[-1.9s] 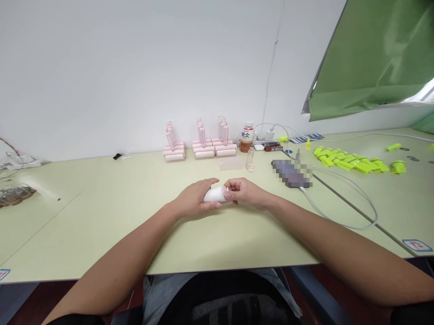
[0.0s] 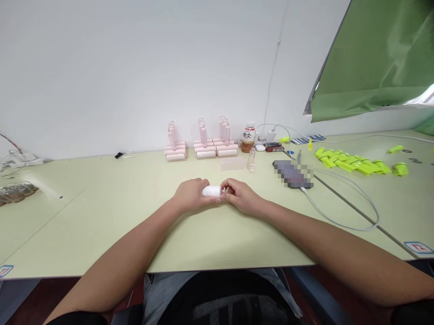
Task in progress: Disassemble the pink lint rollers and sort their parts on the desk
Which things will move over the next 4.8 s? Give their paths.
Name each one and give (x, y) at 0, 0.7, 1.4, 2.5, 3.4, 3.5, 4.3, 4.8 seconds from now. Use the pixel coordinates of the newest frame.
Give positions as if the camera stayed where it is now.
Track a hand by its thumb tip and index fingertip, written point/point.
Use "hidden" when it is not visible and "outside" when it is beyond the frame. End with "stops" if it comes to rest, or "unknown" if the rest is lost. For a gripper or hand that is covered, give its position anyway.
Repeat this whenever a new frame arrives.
white lint roll: (212, 191) (212, 190) (212, 190) (211, 188) (195, 169) (196, 169) (202, 175) (205, 179)
pink roller frame: (221, 199) (221, 198) (221, 199) (218, 196) (201, 175) (202, 176) (207, 182) (212, 185)
clear pink roller handle: (252, 158) (252, 158) (252, 158) (252, 158) (217, 178) (217, 178) (220, 185) (224, 191)
left hand: (221, 199)/(206, 194) (220, 198)/(207, 192) (221, 198)/(206, 193) (215, 195)/(206, 190) (199, 166)/(200, 177) (200, 167)/(201, 177) (209, 174)/(204, 182) (213, 178)/(207, 186)
right hand: (221, 196)/(221, 193) (221, 195)/(219, 188) (222, 195)/(219, 186) (240, 169)/(244, 157) (226, 188)/(216, 177) (227, 187)/(216, 177) (225, 191)/(215, 186) (225, 195)/(215, 190)

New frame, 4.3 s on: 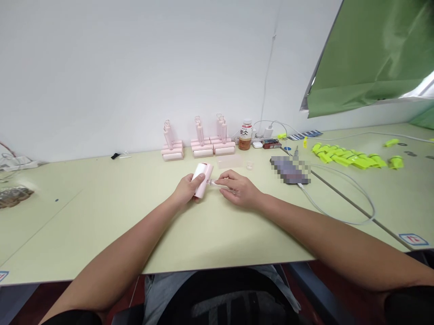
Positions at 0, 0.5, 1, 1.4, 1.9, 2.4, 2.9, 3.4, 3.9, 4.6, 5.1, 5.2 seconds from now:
white lint roll: (199, 174) (202, 178) (192, 171) (190, 170) (193, 171) (197, 173) (199, 174) (228, 135) (217, 152) (205, 167) stops
pink roller frame: (205, 181) (210, 184) (199, 178) (197, 176) (200, 177) (205, 179) (208, 181) (237, 138) (225, 154) (213, 168) stops
clear pink roller handle: (218, 184) (222, 190) (216, 181) (214, 177) (216, 180) (221, 181) (224, 182) (254, 148) (240, 161) (229, 173) stops
pink heart-loop handle cap: (249, 166) (249, 166) (244, 169) (242, 171) (233, 181) (243, 183) (247, 186) (274, 160) (262, 169) (250, 179) stops
translucent roller cover: (230, 161) (230, 161) (230, 161) (230, 161) (230, 161) (230, 161) (230, 161) (230, 161) (206, 157) (197, 163) stops
left hand: (207, 173)/(202, 182) (211, 177)/(205, 185) (201, 170)/(195, 178) (197, 169)/(194, 177) (200, 171)/(197, 179) (207, 172)/(201, 180) (209, 174)/(204, 181) (216, 164)/(216, 159) (208, 166)/(204, 163) (198, 169)/(196, 167) (198, 170)/(197, 168) (200, 173)/(199, 169)
right hand: (223, 190)/(213, 185) (223, 194)/(213, 189) (240, 165)/(238, 157) (236, 175)/(235, 174) (229, 179)/(229, 176) (242, 160)/(233, 173) (241, 165)/(242, 177) (274, 140)/(274, 152) (258, 152)/(259, 161) (247, 162)/(246, 172) stops

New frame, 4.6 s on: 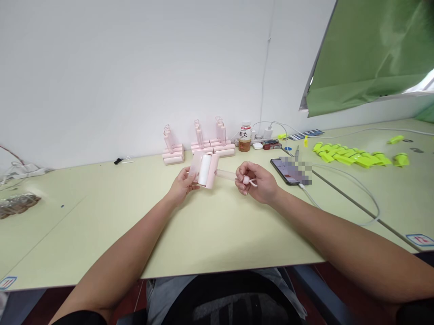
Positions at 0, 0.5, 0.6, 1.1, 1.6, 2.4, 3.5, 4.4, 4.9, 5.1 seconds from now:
white lint roll: (204, 170) (205, 168) (205, 169) (207, 170) (189, 181) (153, 161) (165, 149) stops
pink roller frame: (212, 171) (213, 170) (213, 170) (213, 168) (191, 177) (150, 156) (164, 145) stops
clear pink roller handle: (228, 175) (228, 174) (228, 174) (222, 183) (183, 167) (145, 139) (159, 130) stops
pink heart-loop handle cap: (249, 181) (249, 181) (249, 181) (238, 189) (181, 160) (140, 127) (156, 118) stops
translucent roller cover: (195, 166) (196, 166) (196, 168) (194, 175) (192, 181) (157, 161) (169, 148) hidden hidden hidden
translucent roller cover: hidden hidden hidden hidden hidden hidden hidden (217, 173) (191, 162) (195, 166)
white lint roll: hidden hidden hidden hidden hidden hidden hidden (213, 169) (223, 172) (222, 177)
pink roller frame: (225, 152) (225, 152) (225, 152) (225, 152) (225, 152) (225, 152) (225, 152) (212, 160) (223, 166) (221, 169)
clear pink roller handle: (223, 135) (223, 135) (223, 135) (223, 135) (223, 135) (223, 135) (223, 135) (230, 148) (243, 155) (240, 157)
pink heart-loop handle cap: hidden hidden hidden hidden hidden hidden hidden (237, 133) (255, 143) (251, 145)
left hand: (198, 172)/(197, 170) (198, 173)/(197, 170) (200, 176)/(199, 172) (216, 191)/(214, 172) (190, 172)/(185, 170) (152, 142)/(144, 143) (155, 122)/(147, 124) (214, 177)/(207, 166) (189, 172)/(188, 159) (188, 171)/(192, 162)
right hand: (246, 163)/(245, 174) (246, 165)/(245, 175) (246, 165)/(244, 175) (238, 172)/(235, 182) (233, 180)/(224, 180) (218, 203)/(213, 202) (218, 195)/(217, 196) (222, 164)/(221, 148) (234, 165)/(234, 154) (231, 170)/(231, 157)

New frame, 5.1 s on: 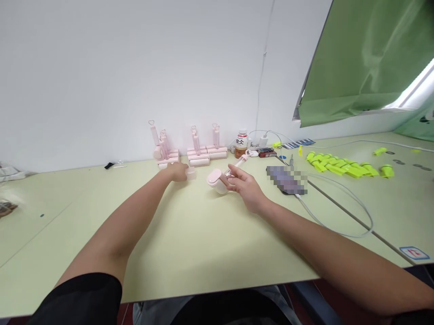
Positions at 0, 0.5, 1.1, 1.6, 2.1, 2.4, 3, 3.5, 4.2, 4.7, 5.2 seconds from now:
white lint roll: (218, 185) (198, 186) (211, 210) (204, 198) (193, 190) (202, 204) (203, 207) (200, 195) (194, 189) (190, 187) (199, 189)
pink roller frame: (218, 177) (206, 179) (218, 209) (221, 209) (211, 193) (211, 199) (211, 215) stops
clear pink roller handle: (237, 165) hidden hidden hidden (245, 204) stops
pink heart-loop handle cap: (248, 155) hidden hidden hidden (251, 204) stops
round pink end cap: hidden hidden hidden (204, 193) (200, 185) (214, 201) (214, 205) (219, 190) hidden hidden hidden
left hand: (183, 179)/(188, 169) (210, 190)/(203, 180) (219, 214)/(219, 205) (212, 203)/(208, 195) (197, 198)/(198, 186) (198, 211)/(211, 198) (199, 215)/(212, 200) (202, 205)/(203, 193) (202, 191)/(197, 186) (196, 183)/(194, 181) (202, 186)/(203, 185)
right hand: (228, 178)/(228, 165) (218, 190)/(217, 179) (221, 211)/(216, 210) (220, 207)/(218, 208) (211, 213)/(212, 206) (217, 205)/(207, 197) (218, 209)/(208, 204) (219, 193)/(217, 186) (237, 183)/(231, 178) (228, 185)/(224, 179) (215, 198)/(208, 188)

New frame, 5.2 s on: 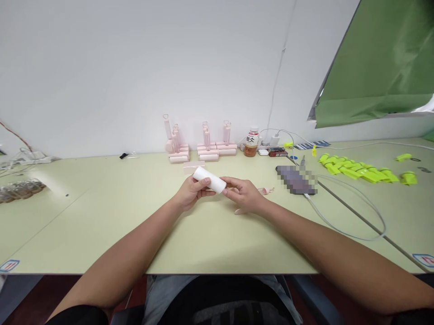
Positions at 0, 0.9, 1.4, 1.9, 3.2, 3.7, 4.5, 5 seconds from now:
white lint roll: (210, 180) (201, 177) (173, 163) stops
pink roller frame: (240, 209) (240, 209) (240, 209) (239, 200) (225, 181) (219, 193) (223, 193) (189, 160)
clear pink roller handle: (262, 191) (262, 191) (262, 191) (250, 197) (234, 183) (229, 194) (237, 191) (196, 201)
round pink end cap: hidden hidden hidden (222, 213) hidden (190, 179) stops
round pink end cap: (224, 188) (227, 191) hidden hidden hidden (199, 178) stops
left hand: (211, 178)/(212, 178) (203, 172)/(198, 170) (178, 167)/(170, 163) (222, 212)/(220, 209) (205, 184)/(201, 180) (227, 191)/(221, 193) (231, 190)/(225, 188) (186, 165)/(186, 167)
right hand: (223, 191)/(216, 181) (227, 194)/(222, 188) (221, 204)/(216, 205) (256, 205)/(251, 200) (231, 190)/(234, 188) (225, 201)/(227, 201) (232, 203)/(247, 196) (202, 205)/(203, 204)

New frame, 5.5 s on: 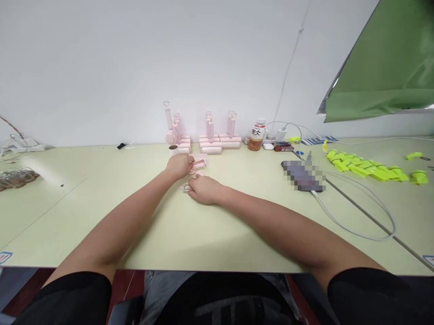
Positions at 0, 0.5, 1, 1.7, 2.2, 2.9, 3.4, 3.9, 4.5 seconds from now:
clear pink roller handle: (187, 188) (184, 185) (182, 189) (184, 182) (195, 174) (156, 158) hidden hidden hidden
pink heart-loop handle cap: hidden hidden hidden hidden (207, 179) (197, 198) (197, 198) (197, 190) hidden
left hand: (192, 164)/(192, 167) (191, 162)/(192, 164) (198, 169)/(195, 172) (186, 160)/(187, 164) (190, 160)/(184, 170) (169, 158)/(160, 165) (180, 162)/(173, 163) (191, 168)/(189, 171) (179, 179)/(176, 179)
right hand: (190, 192)/(192, 190) (186, 188)/(188, 184) (185, 192)/(188, 189) (184, 184)/(184, 177) (201, 183)/(203, 187) (191, 204)/(188, 198) (191, 207)/(188, 199) (198, 191)/(195, 179) (200, 188)/(198, 179)

